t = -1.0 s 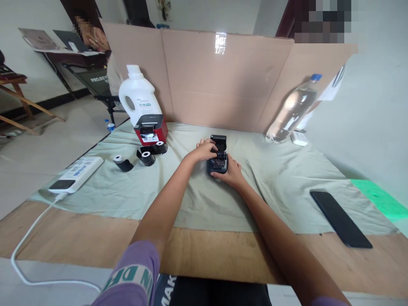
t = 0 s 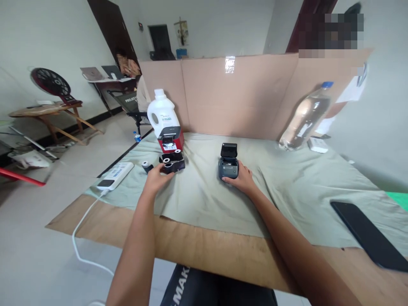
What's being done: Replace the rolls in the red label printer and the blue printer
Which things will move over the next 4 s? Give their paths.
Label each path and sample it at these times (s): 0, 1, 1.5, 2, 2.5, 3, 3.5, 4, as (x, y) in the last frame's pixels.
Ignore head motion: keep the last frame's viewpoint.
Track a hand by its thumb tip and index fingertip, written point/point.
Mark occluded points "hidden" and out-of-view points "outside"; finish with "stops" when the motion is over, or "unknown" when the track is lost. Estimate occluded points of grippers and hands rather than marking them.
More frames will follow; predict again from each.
black roll with white core: (178, 155) (178, 155) (178, 155) (178, 154) (215, 151) (228, 157) (229, 159) (229, 161)
left hand: (174, 172)/(169, 169) (181, 166)/(177, 157) (216, 188)/(212, 176) (215, 191)/(217, 178) (216, 187)/(214, 176) unknown
right hand: (224, 178)/(233, 162) (224, 178)/(233, 163) (214, 163)/(213, 158) (176, 155)/(177, 154) (213, 151)/(214, 155) (230, 155)/(226, 154) (233, 157)/(235, 151) (229, 160)/(237, 145)

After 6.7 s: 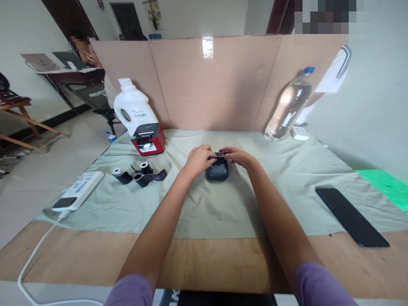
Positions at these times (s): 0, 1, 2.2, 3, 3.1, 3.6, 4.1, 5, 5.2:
small dark blue printer: (217, 168) (217, 166) (266, 144) stops
red label printer with black lid: (149, 140) (149, 140) (149, 140) (145, 137) (146, 137) (185, 134) (216, 161) stops
left hand: (216, 159)/(217, 160) (206, 158)/(209, 151) (204, 153)/(207, 151) (137, 143)/(136, 137) (138, 144)/(137, 136) (170, 143)/(174, 128) (201, 173)/(202, 157) (197, 175)/(199, 161) (196, 172)/(200, 161)

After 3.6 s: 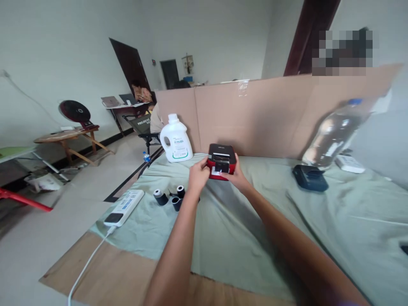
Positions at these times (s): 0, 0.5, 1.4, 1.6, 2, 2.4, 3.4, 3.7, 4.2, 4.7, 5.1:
red label printer with black lid: (221, 162) (257, 194) (254, 194) (253, 194) (252, 193) (252, 193) (250, 193) (249, 193) (250, 197) (250, 186) (248, 191)
black roll with white core: hidden hidden hidden hidden hidden hidden (251, 190) (249, 185) (245, 181) (190, 166) (189, 177)
left hand: (207, 170)/(211, 156) (240, 205)/(240, 187) (232, 205)/(235, 190) (231, 202)/(235, 190) (231, 204)/(235, 188) (231, 203)/(237, 190) (230, 203)/(238, 185) (230, 203)/(238, 185) (230, 203)/(237, 184) (233, 196)/(238, 185) (232, 199)/(239, 185)
right hand: (219, 173)/(233, 151) (255, 210)/(269, 182) (252, 212)/(268, 183) (252, 212)/(267, 183) (251, 212)/(268, 183) (251, 212)/(271, 183) (252, 186)/(246, 189) (253, 185)/(249, 184) (242, 174)/(239, 166) (191, 169)/(190, 163) (193, 178)/(195, 171)

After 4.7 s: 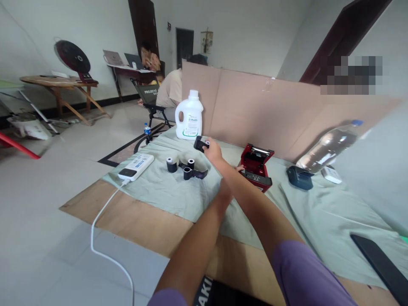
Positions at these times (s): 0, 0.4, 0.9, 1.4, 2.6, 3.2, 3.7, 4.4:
black roll with printed loose end: (188, 173) (188, 173) (188, 174) (191, 164) (252, 174) hidden hidden hidden
black roll with white core: (203, 144) (198, 155) (203, 156) stops
left hand: (238, 178)/(244, 169) (237, 180)/(246, 169) (238, 179)/(248, 171) (238, 180)/(248, 171) (247, 183)/(254, 177) (250, 184)/(254, 177) (251, 184)/(254, 175) (250, 184)/(253, 174)
right hand: (205, 147)/(204, 142) (202, 157)/(204, 150) (188, 174)/(183, 170) (193, 162)/(196, 159) (257, 169)/(252, 168) (276, 151)/(273, 154) (271, 171)/(267, 162) (269, 174)/(265, 162)

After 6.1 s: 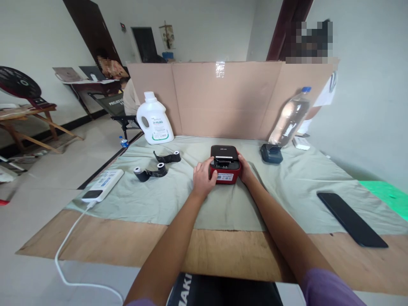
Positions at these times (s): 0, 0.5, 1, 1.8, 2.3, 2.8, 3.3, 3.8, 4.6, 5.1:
red label printer with black lid: (225, 164) (225, 165) (224, 165) (224, 165) (224, 165) (222, 166) (221, 165) (223, 164) (165, 144) (164, 145)
left hand: (215, 171)/(214, 159) (215, 170)/(214, 159) (215, 170)/(214, 159) (214, 170)/(213, 159) (212, 166)/(213, 159) (196, 160)/(193, 151) (178, 161)/(180, 156) (211, 155)/(216, 159) (155, 137)/(158, 141) (151, 135)/(153, 135)
right hand: (238, 155)/(232, 148) (236, 158)/(232, 147) (239, 155)/(231, 149) (237, 158)/(233, 149) (236, 158)/(232, 149) (236, 158)/(233, 149) (236, 158)/(233, 149) (240, 161)/(236, 153) (165, 151)/(169, 133) (185, 155)/(187, 144)

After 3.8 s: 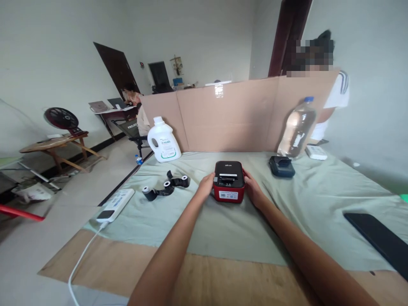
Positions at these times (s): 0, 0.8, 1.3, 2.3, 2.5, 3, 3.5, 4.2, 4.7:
small dark blue printer: (281, 167) (281, 167) (281, 167) (279, 166) (268, 165) (236, 187) stops
red label printer with black lid: (229, 181) (171, 163) stops
left hand: (215, 173)/(220, 176) (163, 157)/(165, 160) (159, 156)/(161, 155) (241, 209)/(242, 197) (246, 221)/(247, 205) (255, 265)/(260, 241) (224, 189)/(223, 184) (222, 191)/(227, 187) (219, 193)/(227, 188)
right hand: (244, 178)/(240, 169) (171, 170)/(175, 152) (190, 173)/(192, 161) (271, 171)/(291, 163) (262, 173)/(281, 164) (228, 196)/(250, 180) stops

